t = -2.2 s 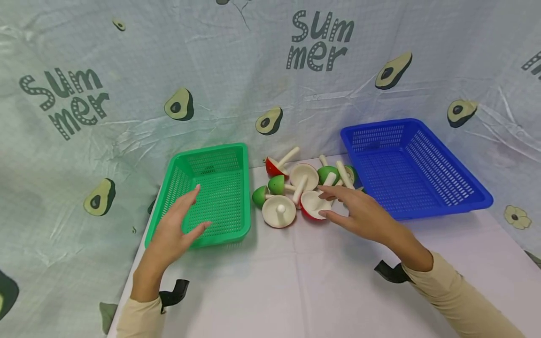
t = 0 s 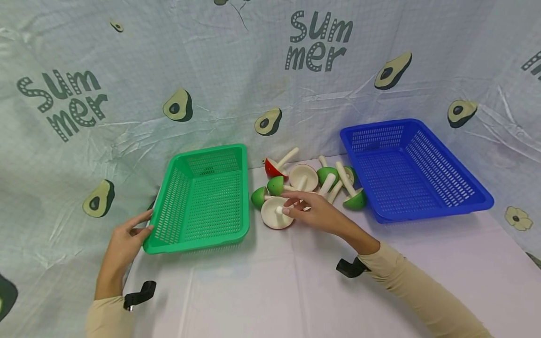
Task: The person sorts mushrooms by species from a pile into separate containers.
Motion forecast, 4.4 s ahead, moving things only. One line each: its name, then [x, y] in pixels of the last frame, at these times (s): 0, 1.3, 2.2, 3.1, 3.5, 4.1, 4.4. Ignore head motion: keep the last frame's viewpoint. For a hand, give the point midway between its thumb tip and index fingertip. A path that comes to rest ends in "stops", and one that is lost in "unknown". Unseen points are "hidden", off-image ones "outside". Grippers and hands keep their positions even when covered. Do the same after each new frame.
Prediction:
red-capped toy mushroom: [278, 212] [283, 217] [280, 226] [282, 222] [280, 218] [278, 209] [275, 207]
right hand: [279, 204] [291, 224] [290, 233] [288, 230] [289, 224] [288, 215] [285, 212]

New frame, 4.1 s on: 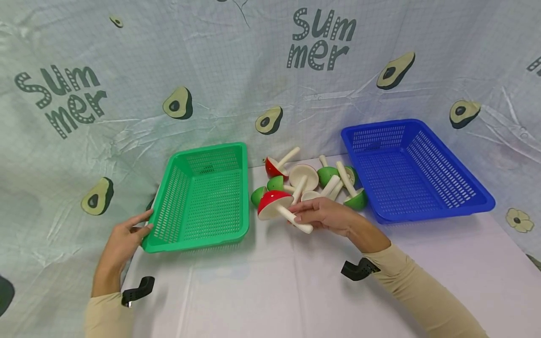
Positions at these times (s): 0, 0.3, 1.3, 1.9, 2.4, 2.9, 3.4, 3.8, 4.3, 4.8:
red-capped toy mushroom: [279, 208] [276, 207] [252, 179] [238, 177] [227, 175] [217, 177] [210, 183] [206, 188] [210, 200] [218, 208]
right hand: [288, 215] [286, 212] [262, 187] [249, 184] [239, 181] [228, 183] [221, 187] [217, 189] [214, 194] [212, 195]

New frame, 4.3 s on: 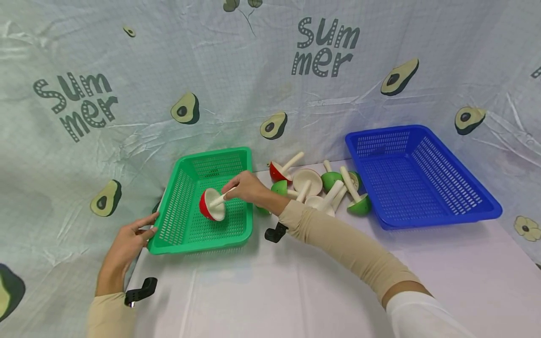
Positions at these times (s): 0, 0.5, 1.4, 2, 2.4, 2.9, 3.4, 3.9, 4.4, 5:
red-capped toy mushroom: [215, 203] [223, 211] [232, 210] stops
red-capped toy mushroom: [322, 204] [322, 204] [322, 204] [322, 204] [322, 204] [322, 204] [322, 204] [322, 204] [316, 209] [317, 214]
right hand: [219, 197] [217, 198] [242, 182] [281, 183] [300, 183] [315, 183] [324, 184] [326, 187] [326, 195] [329, 213]

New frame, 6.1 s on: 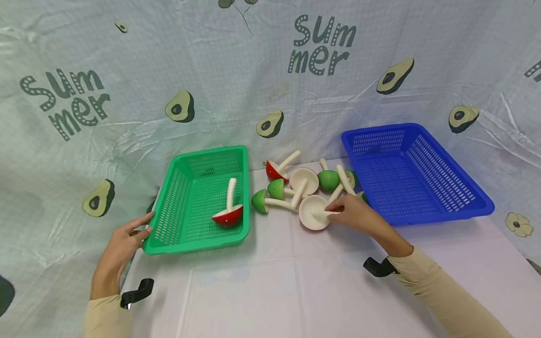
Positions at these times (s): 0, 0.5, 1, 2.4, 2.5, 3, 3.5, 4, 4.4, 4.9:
red-capped toy mushroom: [316, 213] [313, 209] [313, 214] [271, 195] [267, 194] [247, 195] [226, 198] [210, 204] [203, 207] [202, 214]
right hand: [323, 214] [319, 209] [321, 213] [284, 194] [280, 193] [258, 192] [239, 195] [221, 199] [212, 202] [206, 207]

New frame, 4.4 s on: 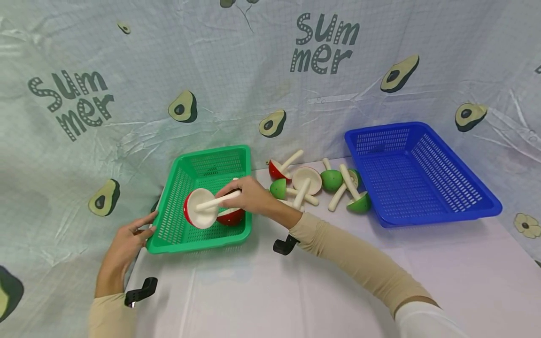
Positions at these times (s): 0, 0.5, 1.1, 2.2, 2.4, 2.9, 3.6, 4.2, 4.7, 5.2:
red-capped toy mushroom: [204, 207] [203, 214] [205, 224] [218, 220] stops
right hand: [214, 201] [208, 206] [205, 212] [242, 192] [255, 186] [278, 181] [297, 185] [303, 187] stops

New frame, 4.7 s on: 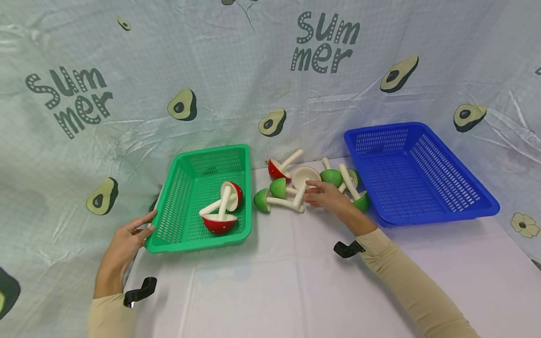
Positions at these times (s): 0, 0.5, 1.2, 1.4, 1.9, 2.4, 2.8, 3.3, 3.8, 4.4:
red-capped toy mushroom: [305, 182] [303, 182] [305, 182] [304, 182] [305, 181] [303, 176] [299, 168] [289, 165] [275, 162] [250, 167]
right hand: [302, 189] [299, 188] [303, 185] [304, 186] [305, 185] [306, 180] [306, 173] [299, 170] [286, 165] [265, 165]

